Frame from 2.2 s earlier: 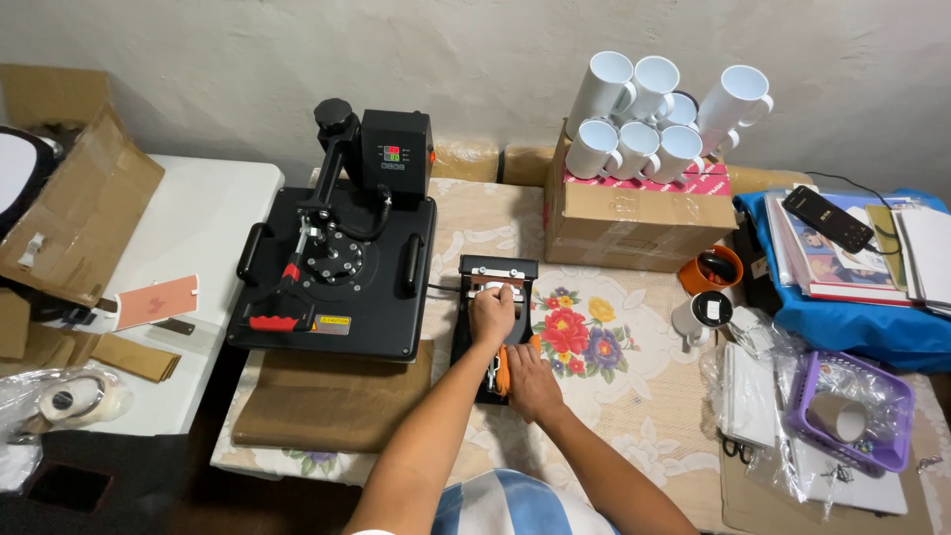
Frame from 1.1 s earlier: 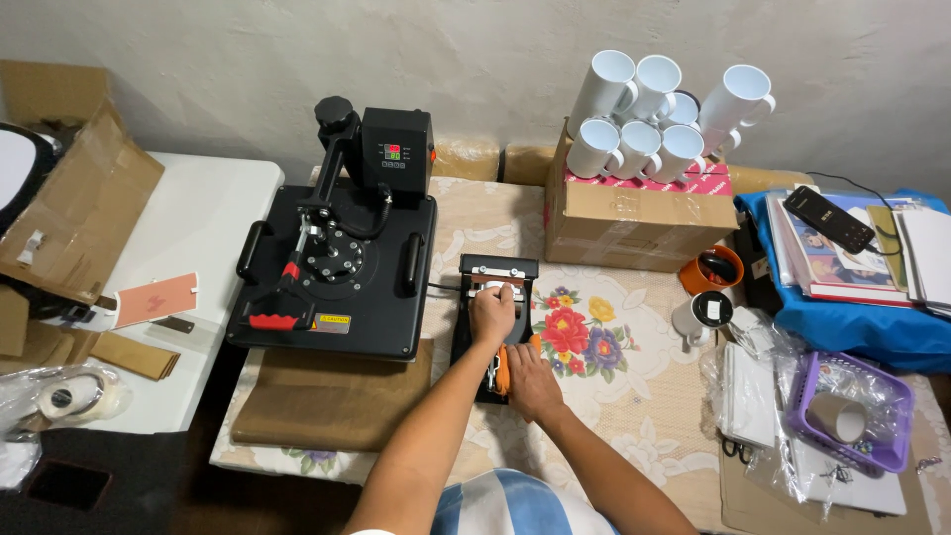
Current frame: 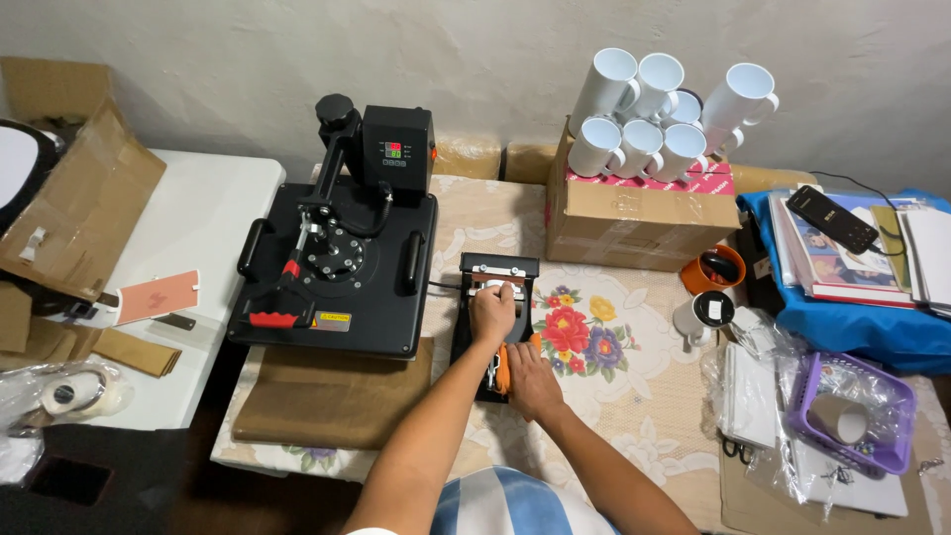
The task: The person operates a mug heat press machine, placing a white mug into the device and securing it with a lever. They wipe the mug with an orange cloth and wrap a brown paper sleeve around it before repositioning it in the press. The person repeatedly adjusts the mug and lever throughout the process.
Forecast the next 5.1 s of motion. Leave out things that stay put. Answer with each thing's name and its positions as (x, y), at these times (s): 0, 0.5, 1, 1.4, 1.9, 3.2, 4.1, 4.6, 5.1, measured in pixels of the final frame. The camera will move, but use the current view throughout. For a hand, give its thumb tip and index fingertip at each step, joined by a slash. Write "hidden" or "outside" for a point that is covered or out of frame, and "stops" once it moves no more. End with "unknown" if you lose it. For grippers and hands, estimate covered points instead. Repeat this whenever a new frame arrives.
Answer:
orange cloth: (505, 367) (504, 368) (505, 367) (505, 367) (505, 367) (504, 367) (504, 368) (502, 370) (533, 343)
black-handled mug press lever: (495, 312) (494, 313) (494, 313) (494, 313) (495, 314) (495, 314) (495, 313) (493, 314) (493, 340)
left hand: (507, 285)/(508, 305) (507, 285)/(507, 305) (506, 286)/(509, 306) (506, 285)/(509, 304) (507, 285)/(509, 305) (506, 285)/(508, 303) (507, 287)/(511, 303) (505, 287)/(509, 297) (507, 318)/(503, 346)

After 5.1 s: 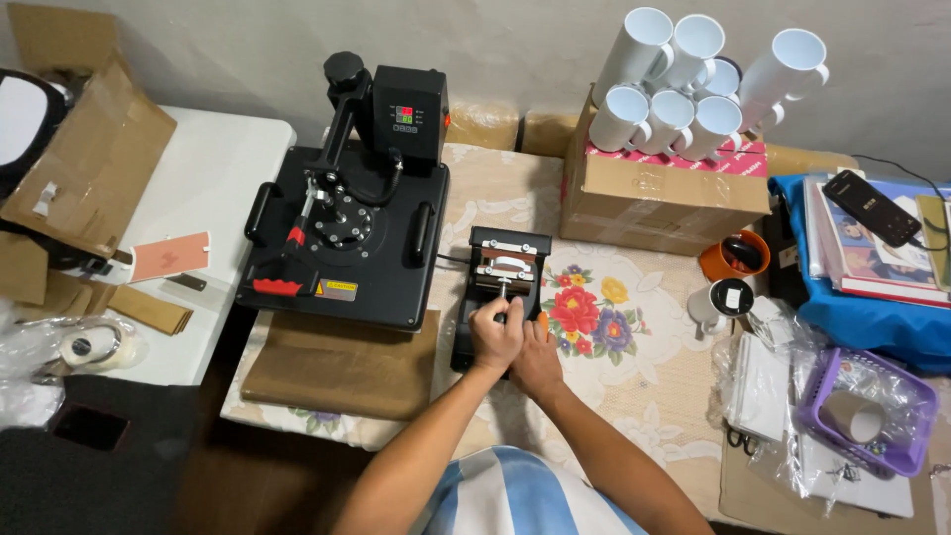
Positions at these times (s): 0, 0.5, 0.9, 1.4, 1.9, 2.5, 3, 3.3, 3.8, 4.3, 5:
white mug: (508, 263) (508, 263) (508, 263) (508, 263) (508, 263) hidden hidden hidden hidden (589, 292) (634, 335)
orange cloth: (541, 322) (513, 341) (514, 342) (521, 342) (565, 324) (524, 266) (519, 276) (515, 279) (507, 272) (612, 297) (644, 364)
brown paper sleeve: hidden hidden hidden hidden hidden hidden hidden hidden hidden (577, 288) (618, 316)
black-handled mug press lever: (499, 320) (494, 413) (490, 421) (495, 407) stops
left hand: (515, 298)/(510, 326) (513, 419)/(510, 414) (502, 463)/(505, 429) (496, 459)/(510, 423) (501, 441)/(499, 413) (512, 436)/(499, 415) (511, 445)/(504, 434) (508, 441)/(503, 433) (508, 436)/(502, 429) (508, 439)/(504, 433) (582, 432)/(581, 431)
right hand: (512, 363)/(516, 336) (518, 364)/(518, 323) (518, 362)/(518, 318) (525, 373)/(521, 322) (552, 326)/(564, 292) (505, 293)/(517, 249) (520, 265)/(506, 253) (517, 273)/(522, 272) (514, 270)/(511, 260) (624, 300)/(623, 289) (650, 368)/(657, 350)

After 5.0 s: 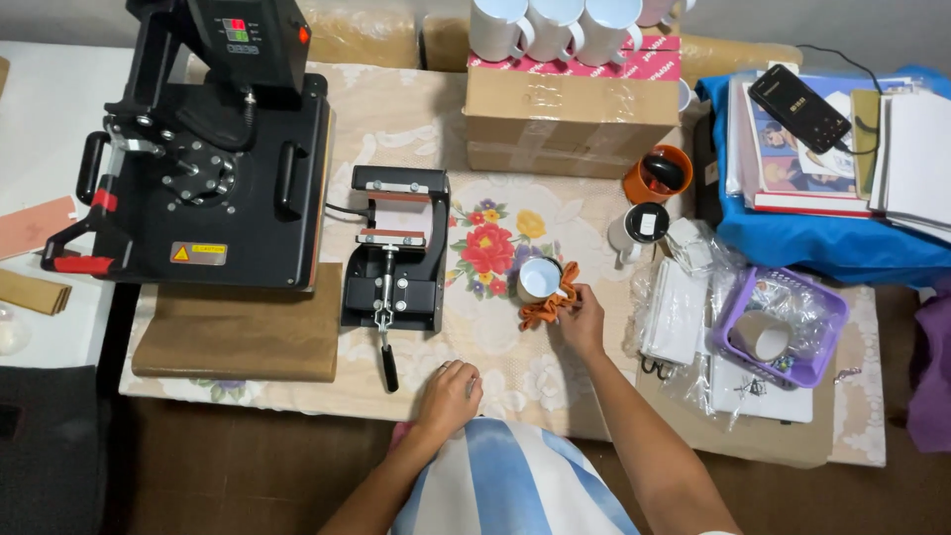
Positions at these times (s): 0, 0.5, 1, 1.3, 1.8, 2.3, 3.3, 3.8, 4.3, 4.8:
white mug: (538, 276) (542, 290) (555, 307) (580, 319) (559, 317) (495, 315) (189, 387) (65, 476) outside outside
orange cloth: (550, 305) (563, 314) (573, 330) (594, 342) (575, 342) (513, 345) (211, 414) (101, 484) outside outside
brown paper sleeve: (526, 256) (530, 272) (540, 280) (531, 250) (519, 252) (519, 252) (519, 252) hidden hidden hidden
left hand: (478, 381)/(476, 381) (517, 308)/(507, 303) (528, 276)/(524, 278) (512, 252)/(490, 251) (496, 324)/(488, 323) (468, 388)/(450, 365) (153, 466)/(154, 454) outside/(69, 533) outside outside
right hand: (556, 308)/(563, 289) (564, 320)/(572, 304) (579, 336)/(588, 318) (596, 350)/(607, 330) (581, 349)/(591, 328) (518, 347)/(527, 322) (232, 404)/(237, 377) (114, 479)/(109, 449) outside outside

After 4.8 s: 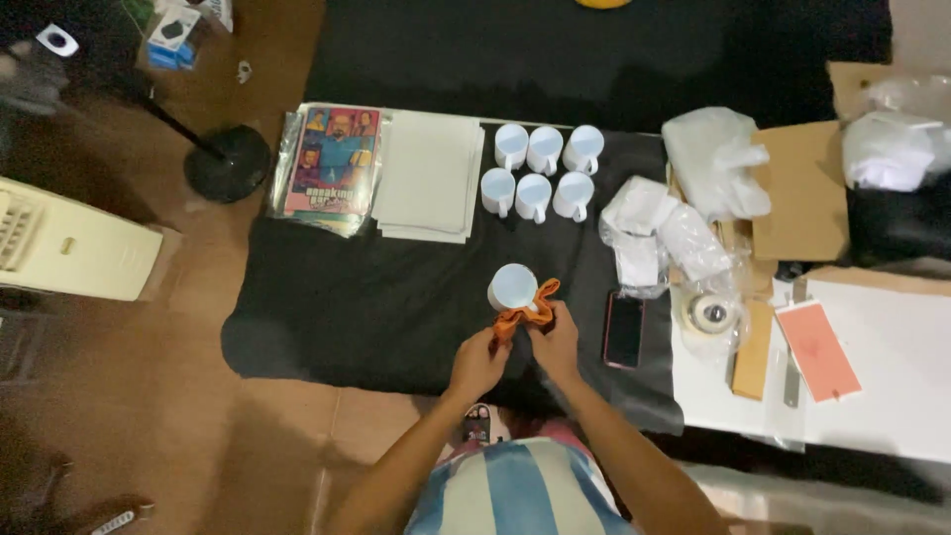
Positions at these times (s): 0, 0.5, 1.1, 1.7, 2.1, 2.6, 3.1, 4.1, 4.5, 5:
white mug: (513, 287) (508, 129) (512, 116) (514, 120) (517, 120) (516, 113) (514, 112) (514, 123) stops
orange cloth: (528, 314) (524, 164) (526, 145) (537, 142) (536, 145) (535, 146) (536, 147) (581, 286) (619, 377) outside
left hand: (505, 346)/(501, 342) (510, 197)/(507, 200) (508, 170)/(504, 175) (521, 170)/(517, 172) (516, 166)/(513, 164) (517, 176)/(513, 174) (516, 176)/(511, 173) (561, 298)/(552, 307) (597, 382)/(584, 382) outside
right hand: (525, 314)/(539, 309) (524, 173)/(533, 158) (523, 150)/(539, 142) (534, 154)/(548, 146) (537, 155)/(549, 151) (535, 152)/(544, 145) (542, 153)/(552, 147) (595, 290)/(595, 276) (619, 384)/(622, 373) outside

